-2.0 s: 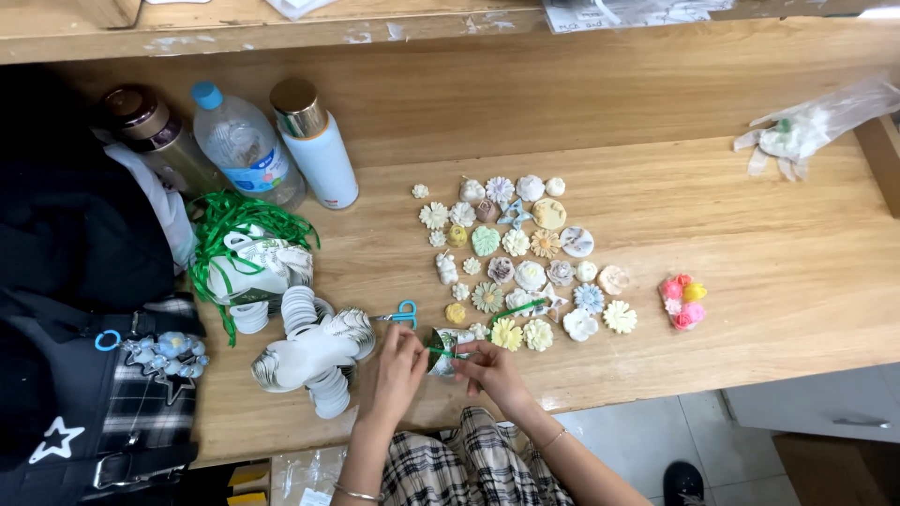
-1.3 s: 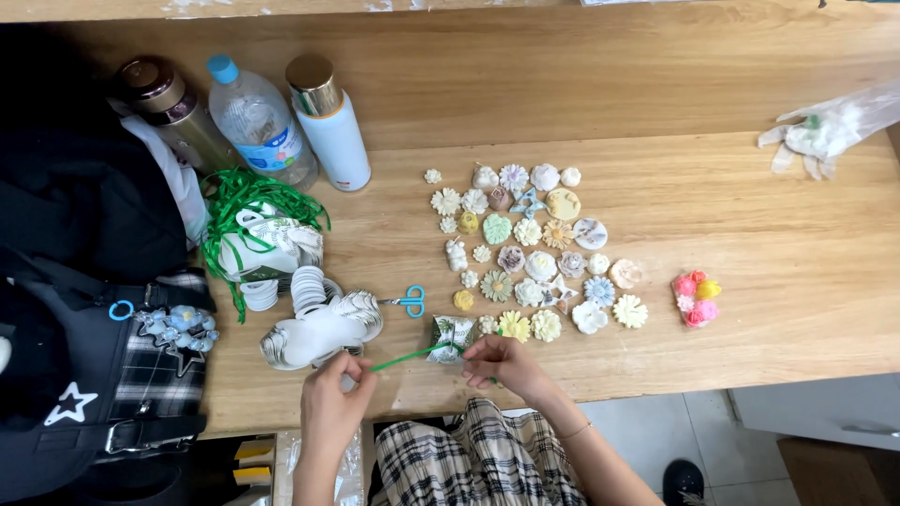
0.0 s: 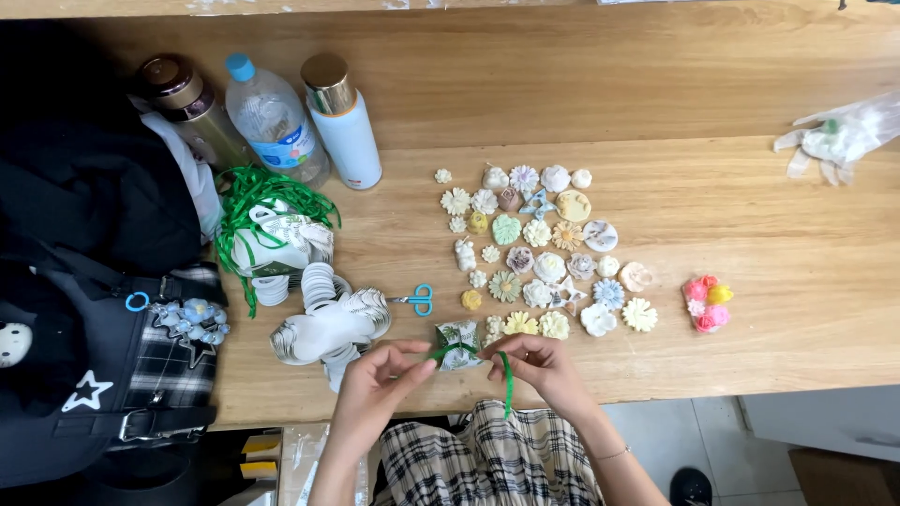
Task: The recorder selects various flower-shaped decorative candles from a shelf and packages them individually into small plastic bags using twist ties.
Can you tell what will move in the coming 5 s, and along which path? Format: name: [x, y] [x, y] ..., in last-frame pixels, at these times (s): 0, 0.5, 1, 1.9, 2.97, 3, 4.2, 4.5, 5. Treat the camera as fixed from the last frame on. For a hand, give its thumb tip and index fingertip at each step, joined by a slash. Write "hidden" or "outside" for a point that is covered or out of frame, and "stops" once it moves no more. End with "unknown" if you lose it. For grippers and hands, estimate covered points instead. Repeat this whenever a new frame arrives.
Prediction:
small green-and-white patterned paper gift box: [458, 344] [465, 362] [460, 373] [470, 373] [469, 366] stops
green satin ribbon: [461, 347] [467, 333] [462, 338] [486, 322] [487, 361] [487, 369] [474, 377] [472, 381] [465, 372]
left hand: [425, 369]/[416, 376] [458, 357]/[452, 346] [461, 333]/[453, 321] [474, 346]/[469, 333] [477, 359]/[478, 362] [476, 359]/[478, 363] [402, 398]/[403, 403] [388, 406]/[388, 411] [410, 412]/[389, 383]
right hand: [502, 359]/[492, 356] [492, 347]/[479, 344] [471, 343]/[458, 339] [483, 331]/[472, 335] [493, 362]/[489, 353] [494, 363]/[487, 355] [546, 345]/[543, 350] [562, 332]/[555, 335] [549, 338]/[558, 317]

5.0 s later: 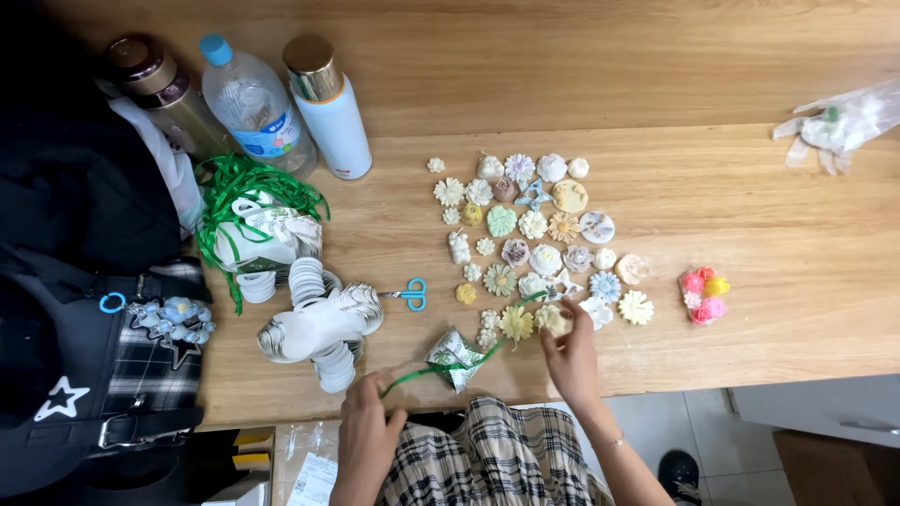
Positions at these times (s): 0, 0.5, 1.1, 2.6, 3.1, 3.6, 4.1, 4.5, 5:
small green-and-white patterned paper gift box: [454, 358] [460, 343] [462, 333] [456, 335] [455, 344] [458, 344] [457, 345] [458, 348] [459, 354]
green satin ribbon: [457, 365] [461, 354] [460, 340] [452, 343] [447, 354] [447, 347] [450, 333] [445, 325] [447, 339]
left hand: [402, 405]/[380, 377] [453, 369]/[452, 331] [450, 356]/[444, 349] [428, 348]/[435, 357] [435, 347]/[445, 341] [428, 342]/[432, 331] [437, 339]/[436, 328] [445, 338]/[429, 334] [444, 345]/[442, 322]
right hand: [542, 330]/[551, 309] [468, 368]/[469, 355] [468, 353]/[470, 349] [464, 366]/[473, 364] [465, 336]/[459, 334] [468, 326]/[461, 328] [463, 321]/[455, 315] [453, 327]/[451, 318] [454, 340]/[446, 337]

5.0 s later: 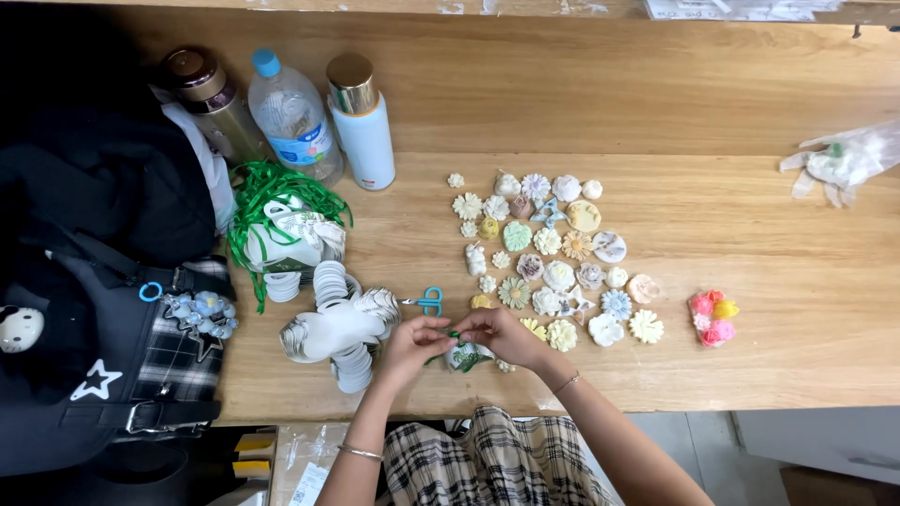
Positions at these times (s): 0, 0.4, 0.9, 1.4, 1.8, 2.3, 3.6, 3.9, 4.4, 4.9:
green satin ribbon: [454, 339] [452, 353] [457, 342] [453, 338] [457, 348] [462, 347] [458, 349] [459, 350] [454, 362] [452, 356]
left hand: [451, 345]/[450, 323] [449, 347]/[453, 327] [449, 339]/[446, 333] [450, 338]/[448, 335] [453, 340]/[443, 338] [449, 348]/[446, 345] [445, 353]/[449, 339] [451, 353]/[452, 340] [449, 348]/[444, 350] [443, 363]/[435, 365]

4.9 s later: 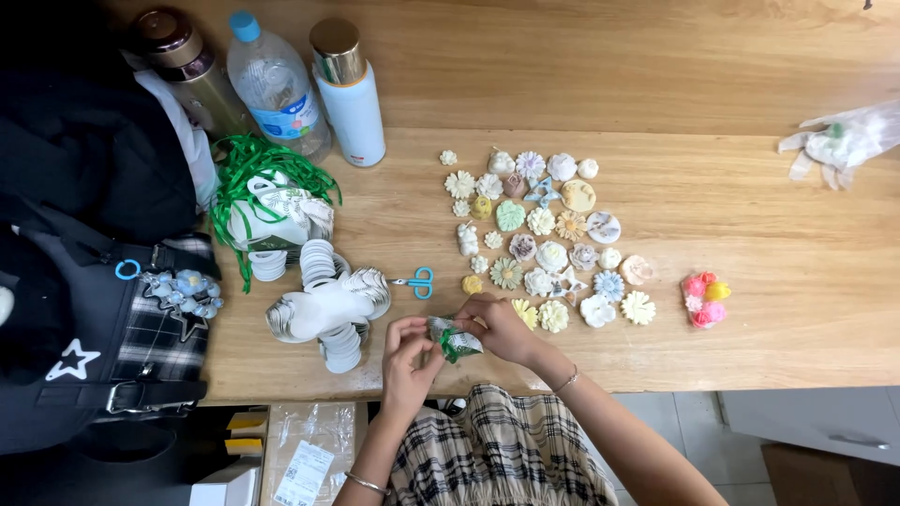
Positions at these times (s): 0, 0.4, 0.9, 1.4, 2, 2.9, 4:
left hand: [440, 349]/[431, 352] [431, 359]/[423, 362] [426, 353]/[417, 356] [420, 339]/[414, 338] [431, 352]/[427, 343] [449, 349]/[453, 355] [448, 351]/[436, 334]
right hand: [459, 327]/[460, 323] [466, 321]/[469, 319] [477, 326]/[482, 323] [487, 333]/[495, 327] [456, 332]/[453, 327] [465, 355]/[458, 363] [481, 325]/[483, 320]

